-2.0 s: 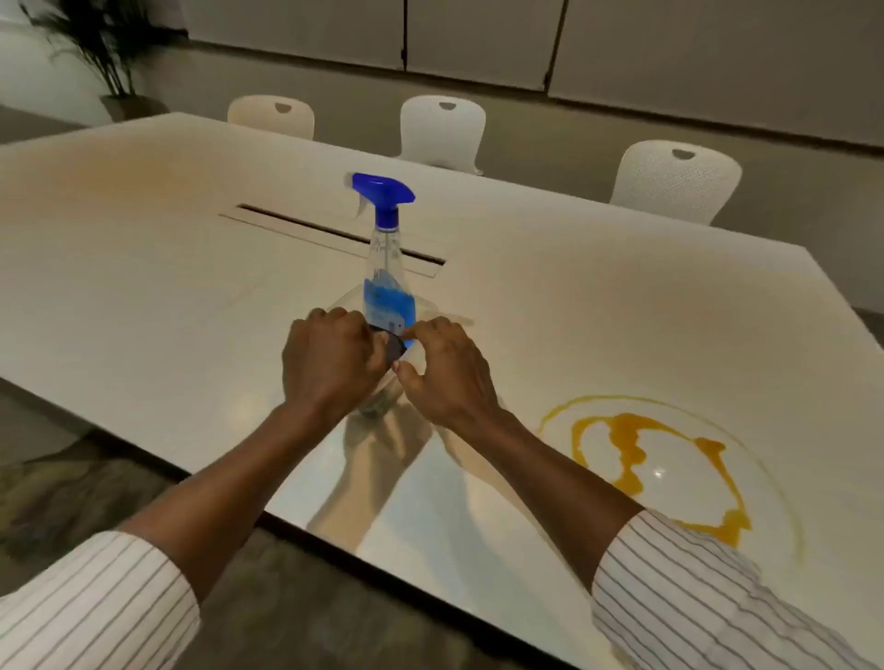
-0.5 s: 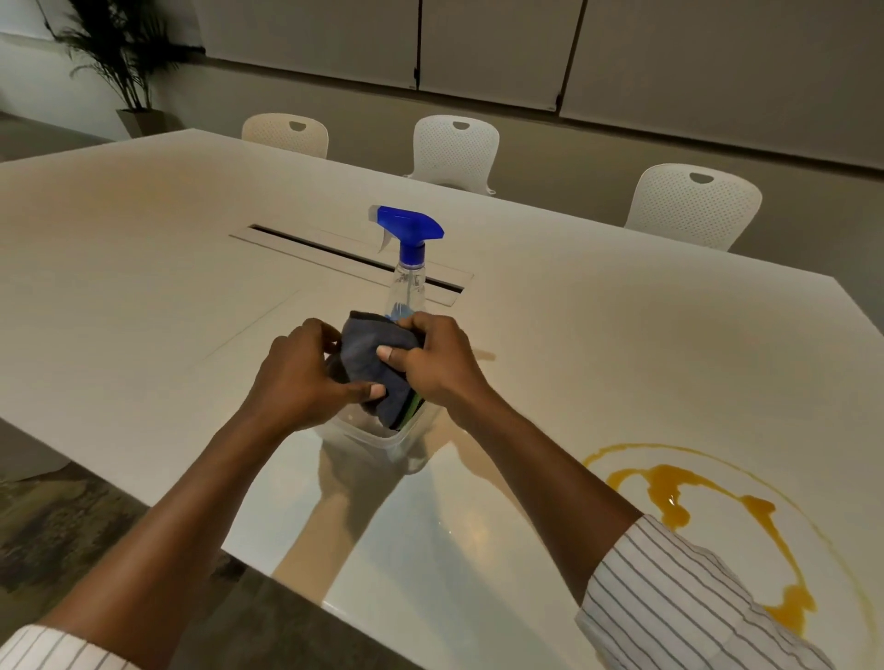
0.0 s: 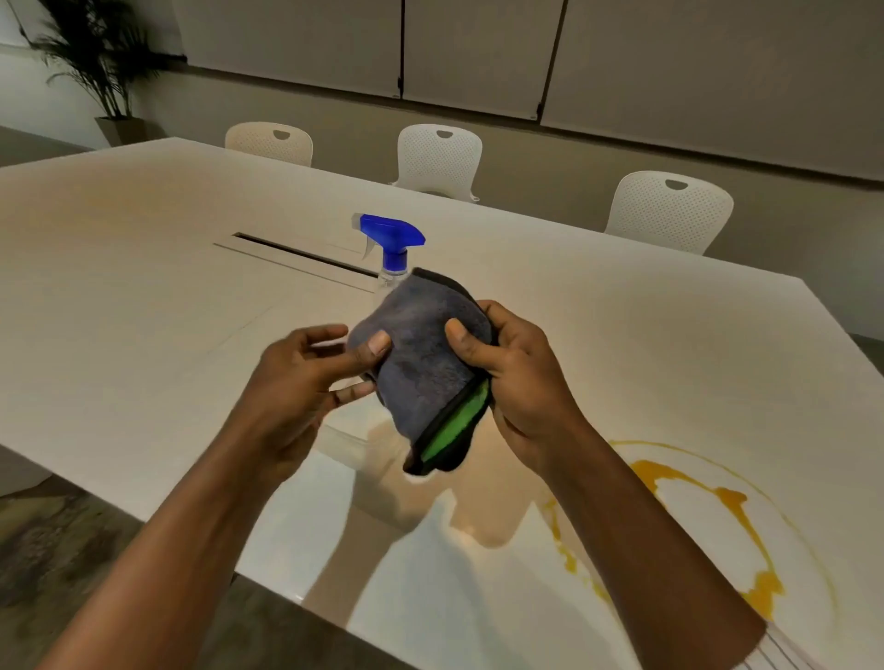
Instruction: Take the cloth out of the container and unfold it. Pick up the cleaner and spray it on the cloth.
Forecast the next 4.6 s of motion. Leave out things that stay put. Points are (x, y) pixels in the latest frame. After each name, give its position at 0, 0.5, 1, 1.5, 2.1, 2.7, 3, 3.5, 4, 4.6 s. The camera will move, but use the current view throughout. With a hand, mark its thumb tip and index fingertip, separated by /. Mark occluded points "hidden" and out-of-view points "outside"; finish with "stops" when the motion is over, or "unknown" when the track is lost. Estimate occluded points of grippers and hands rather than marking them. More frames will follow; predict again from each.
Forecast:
dark gray and green cloth: (423, 366) (480, 452) (457, 482) (424, 515) (428, 550) (345, 558) (323, 542) (305, 523) (349, 490) (488, 408)
blue cleaner spray bottle: (392, 279) (392, 279) (392, 279) (392, 279) (392, 279) (392, 279) (392, 279) (382, 307) (454, 220) (706, 500)
left hand: (385, 344)/(358, 332) (443, 415)/(427, 405) (414, 425)/(441, 435) (429, 469)/(428, 440) (371, 367)/(441, 409) (222, 376)/(316, 451) (187, 378)/(277, 448) (187, 369)/(278, 435) (241, 327)/(324, 398) (410, 253)/(480, 326)
right hand: (449, 325)/(445, 315) (543, 413)/(546, 394) (533, 425)/(529, 400) (461, 446)/(465, 415) (454, 407)/(430, 404) (432, 393)/(440, 397) (388, 306)/(425, 286) (354, 275)/(362, 260) (445, 160)/(433, 149) (632, 407)/(616, 421)

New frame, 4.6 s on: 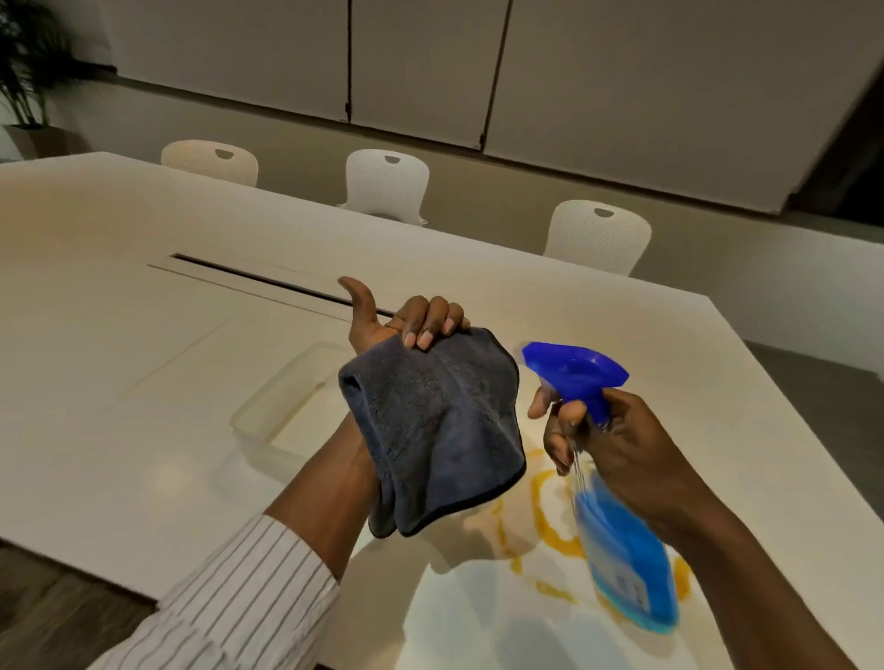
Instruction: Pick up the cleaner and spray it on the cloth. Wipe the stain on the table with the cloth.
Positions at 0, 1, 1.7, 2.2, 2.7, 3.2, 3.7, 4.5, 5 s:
dark gray and green cloth: (434, 421) (442, 422) (438, 420) (427, 426) (389, 478) (332, 549) (338, 547) (441, 549) (577, 586)
blue cleaner spray bottle: (608, 486) (631, 488) (637, 478) (628, 491) (560, 408) (462, 363) (440, 365) (447, 355) (447, 355)
left hand: (357, 279)/(424, 345) (362, 286)/(433, 343) (360, 285)/(431, 344) (347, 286)/(419, 348) (301, 317)/(371, 394) (233, 379)/(294, 462) (245, 377)/(310, 460) (386, 368)/(420, 456) (497, 398)/(513, 470)
right hand: (554, 413)/(541, 426) (580, 406)/(560, 433) (608, 393)/(572, 417) (561, 409)/(541, 423) (565, 331)/(521, 342) (449, 297)/(441, 301) (425, 317)/(427, 307) (530, 418)/(501, 414) (620, 528)/(590, 519)

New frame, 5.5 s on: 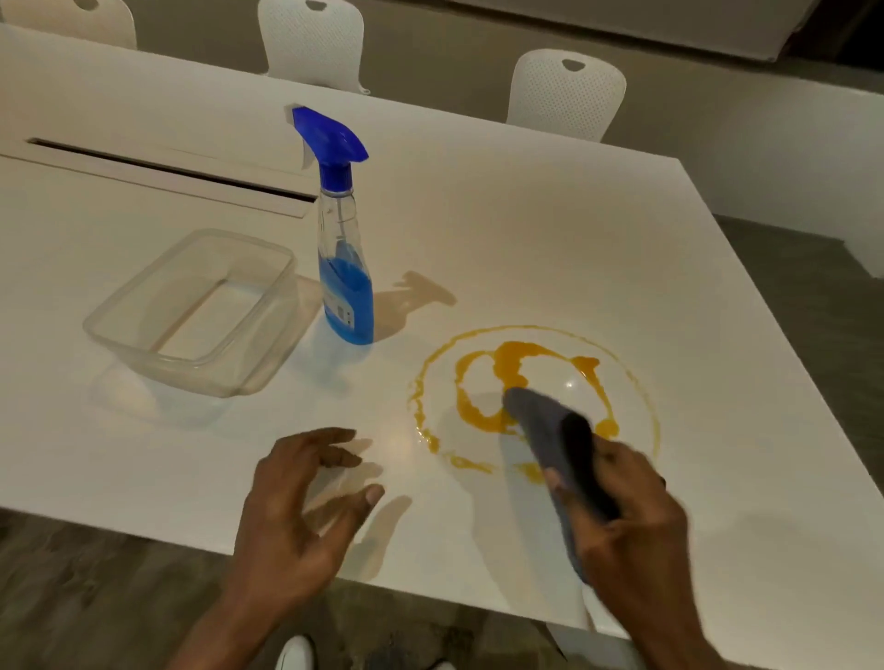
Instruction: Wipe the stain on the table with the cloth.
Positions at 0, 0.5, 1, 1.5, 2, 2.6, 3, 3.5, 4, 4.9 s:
dark gray and green cloth: (564, 453) (498, 458) (534, 413) (594, 428) (540, 471) (519, 395) (493, 367) (510, 401) (589, 354) (664, 395)
left hand: (378, 490)/(361, 455) (402, 603)/(391, 535) (397, 579)/(394, 508) (426, 541)/(397, 486) (416, 532)/(375, 468) (407, 530)/(373, 469) (406, 527)/(372, 468) (407, 526)/(373, 467) (405, 525)/(375, 469) (409, 519)/(378, 471)
right hand: (549, 475)/(561, 446) (420, 508)/(420, 437) (467, 443)/(465, 390) (528, 454)/(524, 401) (481, 532)/(468, 463) (463, 438)/(452, 385) (425, 409)/(434, 351) (442, 440)/(444, 385) (527, 370)/(533, 331) (596, 410)/(613, 362)

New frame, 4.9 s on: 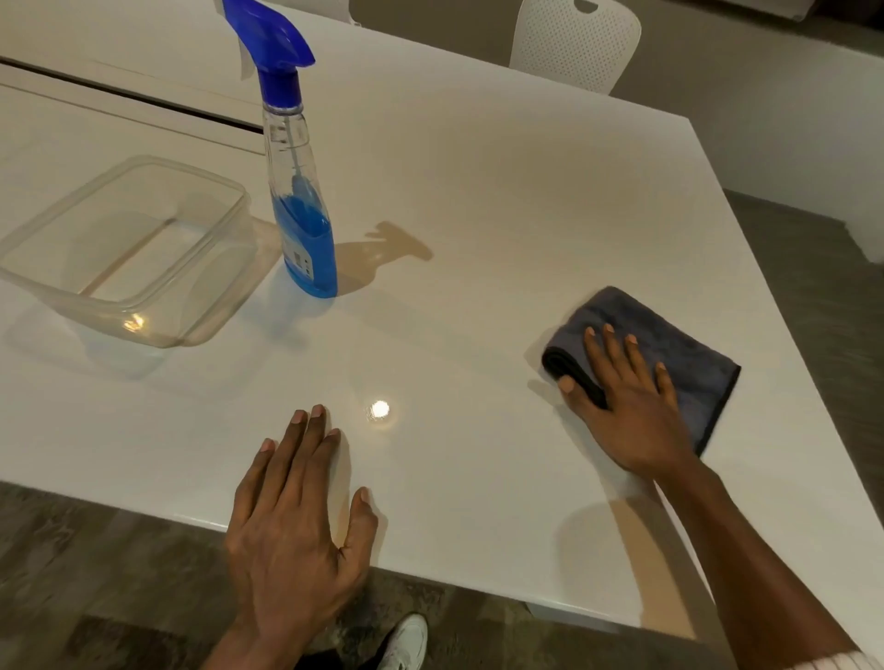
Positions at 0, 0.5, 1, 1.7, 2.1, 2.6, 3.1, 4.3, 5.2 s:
dark gray and green cloth: (645, 366) (609, 392) (575, 465) (556, 431) (643, 387) (621, 459) (623, 405) (625, 359) (431, 411)
left hand: (358, 486)/(329, 434) (355, 482)/(326, 433) (353, 484)/(327, 433) (354, 484)/(329, 435) (357, 473)/(331, 437) (358, 474)/(334, 437) (359, 477)/(335, 439) (364, 473)/(340, 438) (289, 485)/(219, 446)
right hand: (570, 379)/(594, 329) (531, 423)/(558, 356) (486, 528)/(513, 433) (475, 479)/(515, 383) (573, 402)/(602, 345) (537, 506)/(573, 419) (551, 429)/(578, 363) (557, 349)/(590, 301) (341, 451)/(370, 347)

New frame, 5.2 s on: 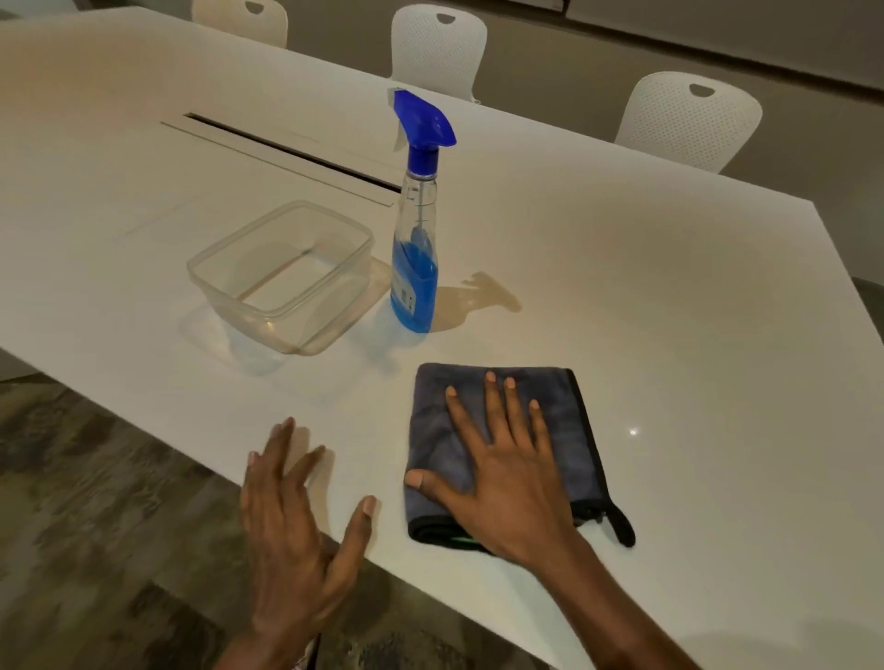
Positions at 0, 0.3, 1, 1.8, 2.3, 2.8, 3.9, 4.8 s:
dark gray and green cloth: (504, 453) (446, 436) (349, 409) (461, 509) (570, 569) (700, 444) (544, 364) (639, 501)
left hand: (365, 494)/(314, 446) (303, 485)/(241, 427) (224, 496)/(230, 432) (330, 557)/(343, 473) (397, 563)/(394, 490) (415, 546)/(391, 495) (416, 538)/(397, 489) (421, 537)/(396, 483)
right hand: (417, 472)/(456, 382) (359, 454)/(403, 371) (260, 417)/(315, 347) (382, 493)/(444, 424) (478, 547)/(545, 475) (622, 411)/(671, 379) (480, 372)/(505, 320) (549, 485)/(605, 424)

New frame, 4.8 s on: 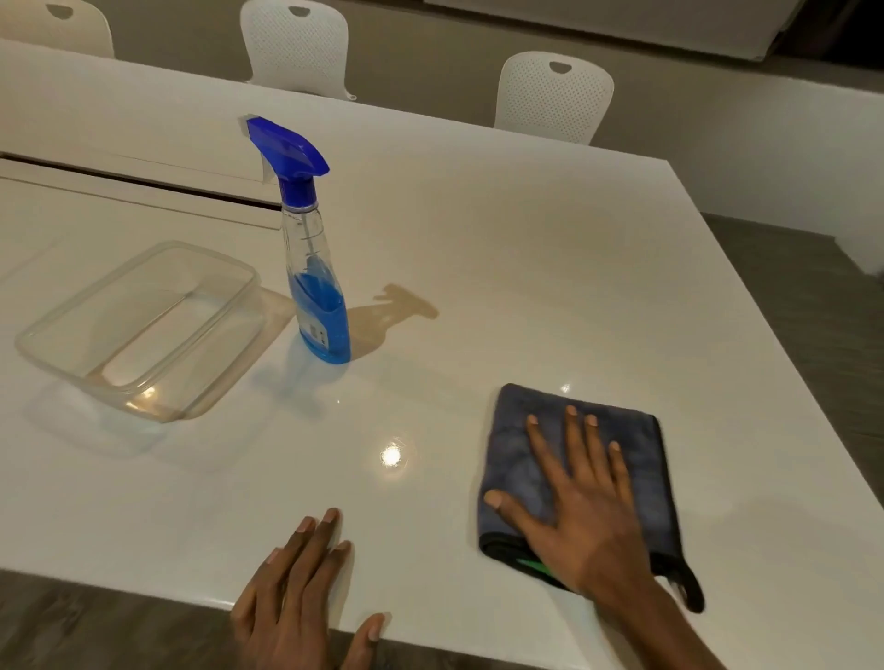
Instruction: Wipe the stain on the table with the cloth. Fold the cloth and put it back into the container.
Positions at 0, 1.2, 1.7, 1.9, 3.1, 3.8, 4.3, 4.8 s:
dark gray and green cloth: (580, 483) (430, 448) (569, 457) (541, 556) (482, 528) (573, 476) (530, 481) (472, 489)
left hand: (383, 590)/(346, 536) (375, 596)/(343, 542) (376, 596)/(346, 545) (373, 603)/(345, 539) (375, 602)/(343, 543) (379, 601)/(349, 550) (426, 501)/(375, 431) (390, 442)/(412, 441)
right hand: (498, 493)/(537, 415) (376, 475)/(377, 400) (497, 450)/(535, 394) (456, 580)/(491, 490) (434, 659)/(427, 493) (542, 487)/(517, 432) unknown

